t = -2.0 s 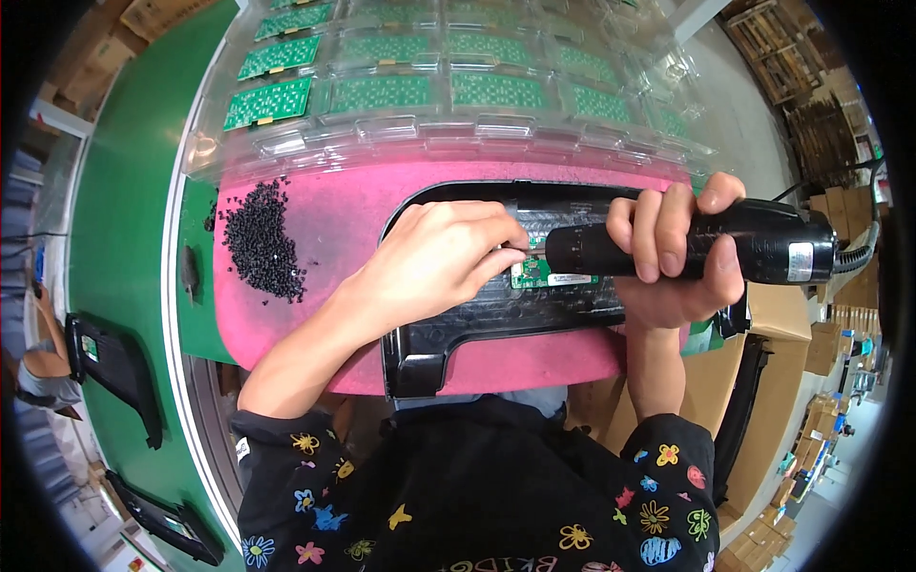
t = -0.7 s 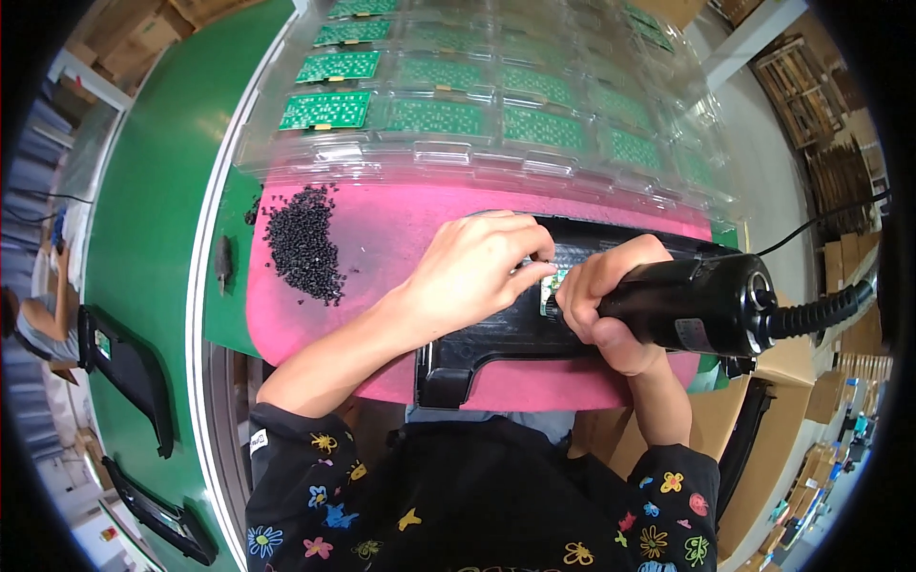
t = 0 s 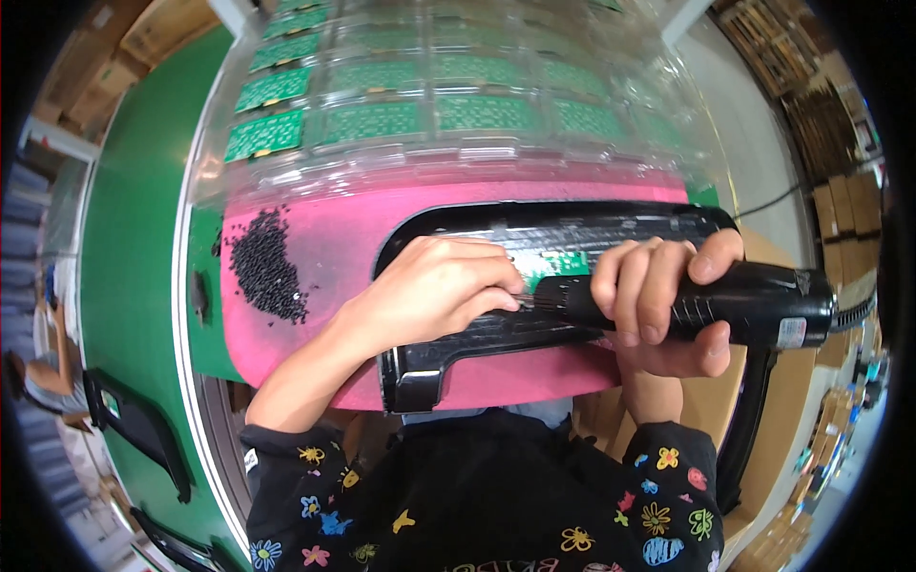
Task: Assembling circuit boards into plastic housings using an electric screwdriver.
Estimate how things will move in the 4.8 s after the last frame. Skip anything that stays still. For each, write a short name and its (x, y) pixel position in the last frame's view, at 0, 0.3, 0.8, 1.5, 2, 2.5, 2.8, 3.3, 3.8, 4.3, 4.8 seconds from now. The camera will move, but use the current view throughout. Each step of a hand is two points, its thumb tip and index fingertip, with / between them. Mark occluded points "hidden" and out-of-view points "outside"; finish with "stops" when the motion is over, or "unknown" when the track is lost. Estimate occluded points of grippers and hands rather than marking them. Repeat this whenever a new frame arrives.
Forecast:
black electric screwdriver: (684, 303) (729, 259) (717, 255) (660, 131) (572, 58) stops
black plastic housing with circuit board: (551, 279) (551, 279) (551, 279) (557, 278) (572, 279) (597, 226) (56, 198) hidden hidden hidden (134, 421)
black plastic housing: hidden hidden hidden hidden hidden hidden hidden (777, 456) (745, 421) (835, 427) (663, 338)
left hand: (513, 304)/(506, 288) (507, 301)/(511, 270) (496, 291)/(499, 274) (451, 218)/(451, 181) (446, 217)/(437, 209) (298, 256)/(299, 228) (141, 341)/(139, 325) (127, 325)/(116, 317) (148, 247)/(141, 232) (600, 452)/(658, 390) (507, 386)/(504, 315)
right hand: (728, 356)/(707, 266) (739, 302)/(704, 226) (690, 331)/(669, 268) (698, 155)/(694, 123) (575, 308)/(576, 285) outside outside (795, 348)/(806, 332) (744, 430)/(744, 431) unknown

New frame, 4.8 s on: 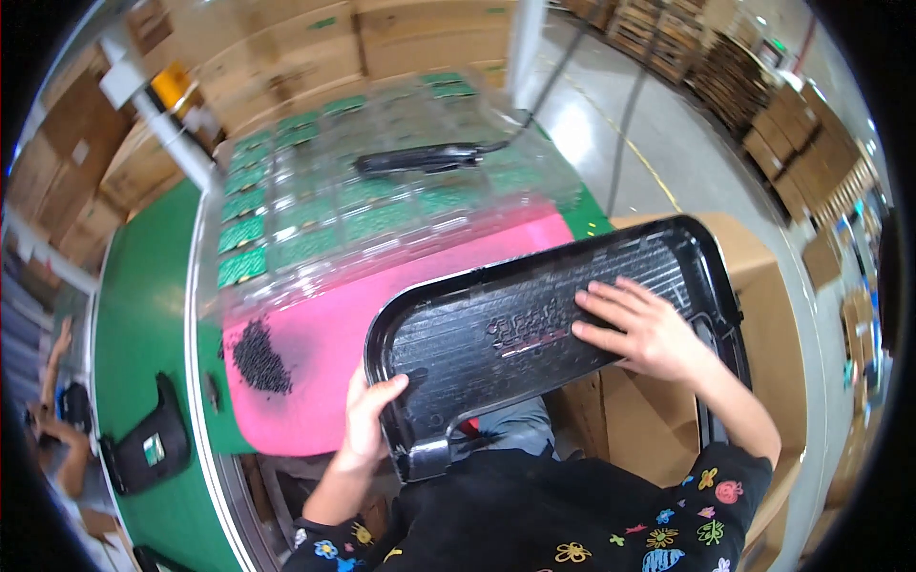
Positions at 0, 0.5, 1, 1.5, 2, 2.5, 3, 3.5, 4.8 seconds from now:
black plastic housing: (551, 326) (451, 327) (456, 320) (439, 321) stops
green circuit board: (242, 267) (242, 267) (246, 263) (327, 190) (424, 287) (435, 312) (430, 314) (430, 312) (421, 311)
left hand: (408, 378)/(405, 337) (387, 301)/(380, 272) (389, 291)/(378, 284) (364, 284)/(351, 270) (391, 312)/(389, 266) (401, 340)/(400, 300) (402, 346)/(397, 311) (401, 345)/(400, 308) (398, 323)/(394, 303)
right hand: (619, 357)/(585, 321) (443, 313)/(426, 288) (264, 261)/(242, 232) (350, 177)/(337, 165) (455, 258)/(434, 270) (480, 329)/(467, 287) (478, 330)/(460, 290) (478, 327)/(461, 289) (399, 148)/(407, 123)

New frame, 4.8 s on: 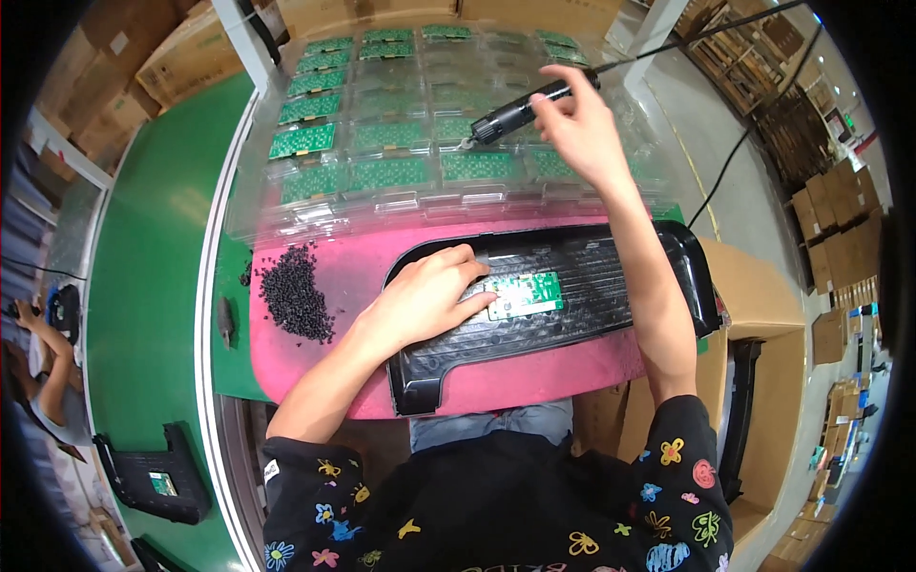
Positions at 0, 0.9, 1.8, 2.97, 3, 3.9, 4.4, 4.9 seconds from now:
black electric screwdriver: (530, 107) (636, 184) (650, 260) (640, 215) (639, 215) (643, 245) (624, 265) (590, 244)
left hand: (490, 296)/(484, 271) (493, 268)/(506, 265) (495, 292)/(492, 279) (501, 306)/(491, 291) (503, 309)/(493, 293) (497, 306)/(493, 294) (500, 296)/(487, 272) (310, 268)/(311, 250)
right hand: (534, 96)/(545, 70) (662, 139)/(619, 135) (755, 307)/(679, 234) (686, 223)/(616, 202) (685, 224)/(616, 202) (728, 276)/(643, 218) (731, 275)/(659, 226) (661, 252)/(575, 219)

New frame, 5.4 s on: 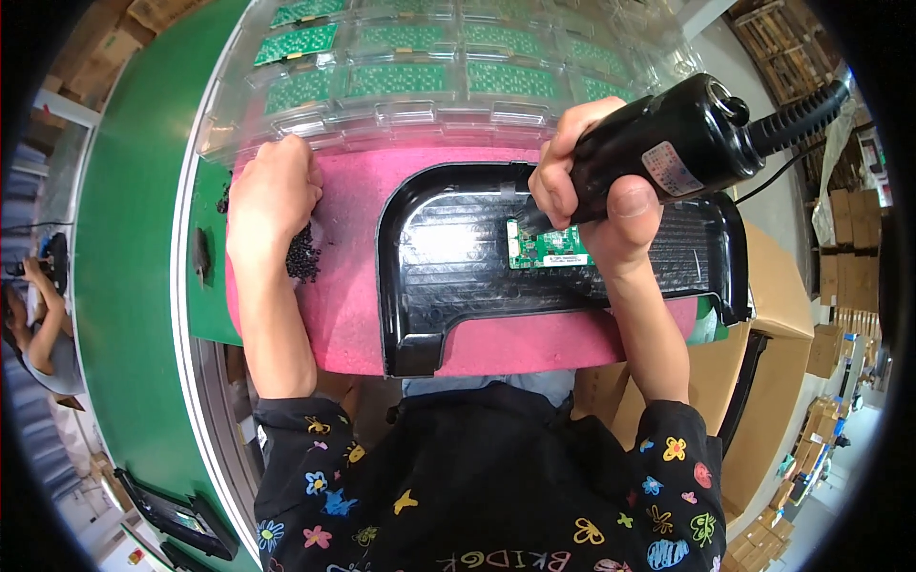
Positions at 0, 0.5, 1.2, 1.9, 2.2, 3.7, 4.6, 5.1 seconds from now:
black electric screwdriver: (644, 154) (652, 166) (702, 233) (700, 242) (687, 223) (642, 258) (700, 277) (749, 243)
left hand: (300, 187)/(301, 180) (302, 181)/(311, 175) (498, 219)/(509, 203) (515, 240)/(502, 228) (487, 208)/(488, 199) (505, 209)/(485, 209) (533, 285)/(516, 263) (482, 209)/(445, 134)
right hand: (622, 186)/(557, 139) (644, 215)/(554, 149) (816, 281)/(744, 186) (813, 287)/(745, 197) (782, 278)/(650, 192) (694, 378)/(583, 227) (803, 375)/(751, 255) (811, 297)/(710, 201)

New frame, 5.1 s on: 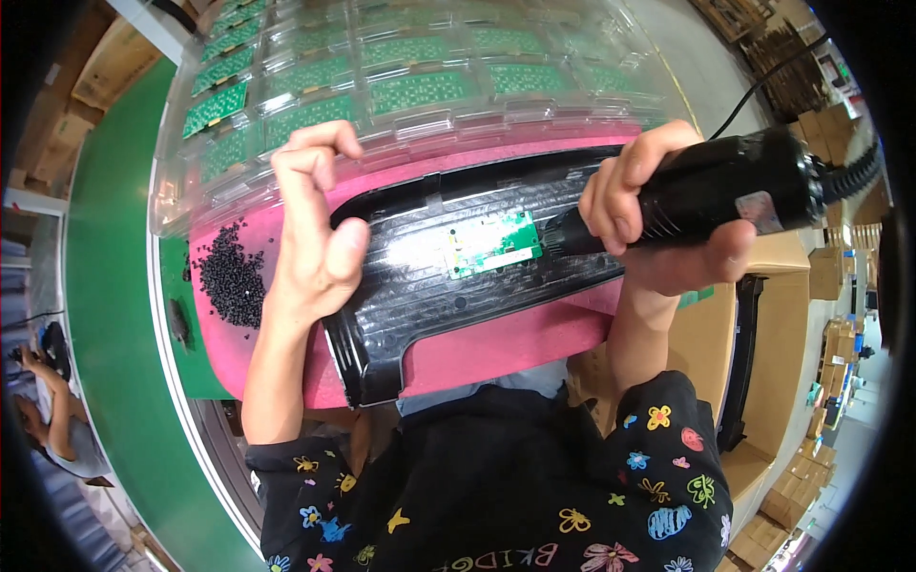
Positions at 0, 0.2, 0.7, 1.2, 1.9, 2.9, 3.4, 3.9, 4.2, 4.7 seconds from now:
black electric screwdriver: (684, 197) (667, 185) (665, 209) (656, 168) (517, 74) stops
black plastic housing: (515, 255) (515, 255) (507, 251) (510, 252) (549, 275) (107, 379) (137, 484) stops
black plastic housing: hidden hidden hidden hidden hidden (735, 357) (802, 393) (795, 365) (630, 295) (532, 261)
green circuit board: (494, 243) (494, 243) (494, 243) (494, 243) (516, 284) (109, 383) (143, 487) stops
left hand: (383, 235)/(339, 169) (348, 202)/(315, 172) (385, 198)/(388, 174) (395, 218)/(395, 188) (382, 253)/(375, 239) (114, 406)/(118, 393) (168, 381)/(158, 322) (646, 427)/(703, 384) (456, 347)/(451, 254) (385, 226)/(379, 200)
right hand: (775, 246)/(629, 161) (739, 222)/(605, 161) (726, 307)/(609, 208) (713, 172)/(595, 134) (814, 206)/(791, 254) (716, 350)/(725, 361) (827, 384)/(829, 381) unknown

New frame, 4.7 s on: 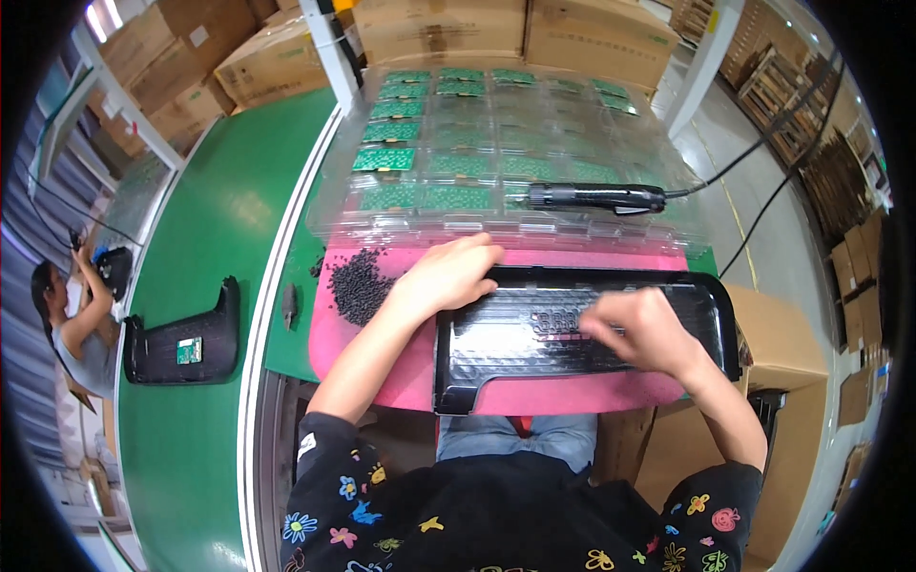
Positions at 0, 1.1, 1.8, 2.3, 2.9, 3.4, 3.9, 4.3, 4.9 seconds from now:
black electric screwdriver: (595, 196) (595, 196) (595, 196) (595, 196) (595, 196) (595, 196) (591, 189) (642, 166) (609, 241)
black plastic housing: (584, 326) (577, 321) (579, 329) (579, 329) (579, 329) (562, 320) stops
green circuit board: (384, 159) (401, 137) (561, 262) (567, 299) (557, 317) stops
small black screw: hidden hidden hidden hidden hidden hidden hidden (424, 253) (528, 274)
left hand: (491, 279)/(492, 261) (506, 264)/(507, 255) (523, 283)/(541, 233) (532, 316)/(542, 271) (522, 336)/(529, 297) (457, 267)/(450, 252) (380, 276)/(382, 261) (417, 259)/(418, 246) (518, 280)/(522, 266)
right hand: (589, 331)/(593, 320) (438, 180)/(429, 134) (605, 297)/(587, 242) (597, 327)/(602, 282) (589, 342)/(591, 300) (608, 317)/(613, 267) (578, 186)/(607, 173) (606, 173)/(640, 143) (633, 199)/(625, 208)

